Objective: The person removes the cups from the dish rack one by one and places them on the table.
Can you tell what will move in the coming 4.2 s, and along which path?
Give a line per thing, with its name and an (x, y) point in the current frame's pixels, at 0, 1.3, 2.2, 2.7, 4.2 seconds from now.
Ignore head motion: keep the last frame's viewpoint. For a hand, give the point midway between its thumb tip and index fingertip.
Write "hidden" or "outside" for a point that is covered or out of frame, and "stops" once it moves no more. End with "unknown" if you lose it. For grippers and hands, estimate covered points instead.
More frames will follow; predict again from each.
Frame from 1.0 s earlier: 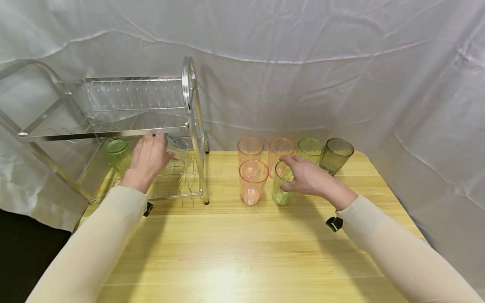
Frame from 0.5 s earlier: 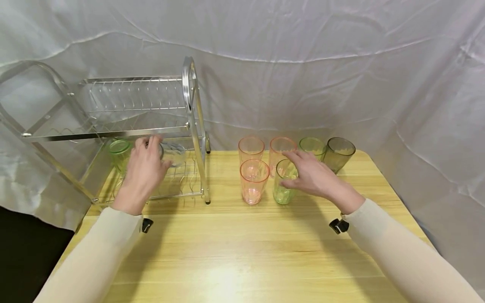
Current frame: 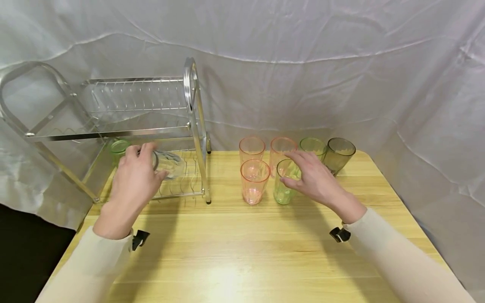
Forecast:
tall clear blue-gray cup: (167, 164) (187, 200) (234, 212) (247, 215) (259, 211)
left hand: (162, 159) (177, 191) (221, 208) (234, 210) (210, 198)
right hand: (285, 167) (287, 173) (272, 205) (263, 214) (276, 208)

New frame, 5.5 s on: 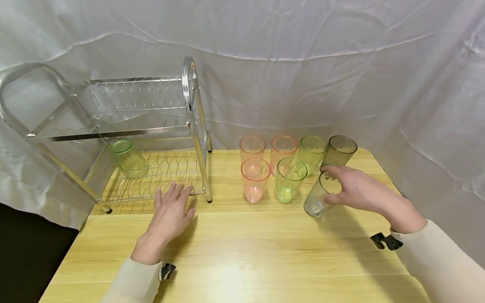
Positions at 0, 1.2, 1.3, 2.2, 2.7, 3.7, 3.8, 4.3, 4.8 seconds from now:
tall clear blue-gray cup: (321, 194) (322, 182) stops
right hand: (323, 183) (320, 169) stops

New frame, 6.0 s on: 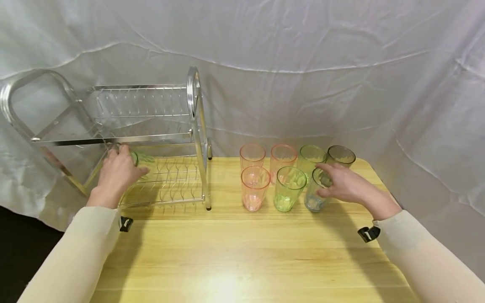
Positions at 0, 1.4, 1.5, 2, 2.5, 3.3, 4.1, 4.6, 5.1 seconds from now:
short green cup: (141, 164) (194, 206) (204, 209) (232, 219) (242, 227) (247, 226) (304, 222) (351, 206) (348, 196)
left hand: (139, 159) (193, 205) (200, 209) (229, 219) (241, 225) (237, 223) (185, 196) (188, 203) (188, 204)
right hand: (317, 178) (312, 187) (305, 192) (263, 215) (252, 224) (255, 225) (304, 215) (352, 198) (348, 186)

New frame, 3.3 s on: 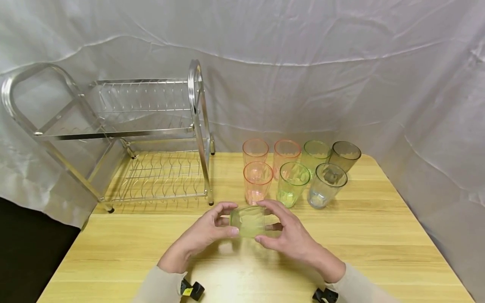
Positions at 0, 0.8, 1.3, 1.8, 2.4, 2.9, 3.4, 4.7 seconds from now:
short green cup: (249, 221) (306, 219) (355, 203) (352, 193) stops
left hand: (239, 218) (188, 191) (190, 198) (191, 199) (191, 199) (191, 198) (188, 197) (208, 218)
right hand: (257, 221) (307, 211) (356, 195) (353, 183) (353, 183) (353, 183) (358, 176) (301, 222)

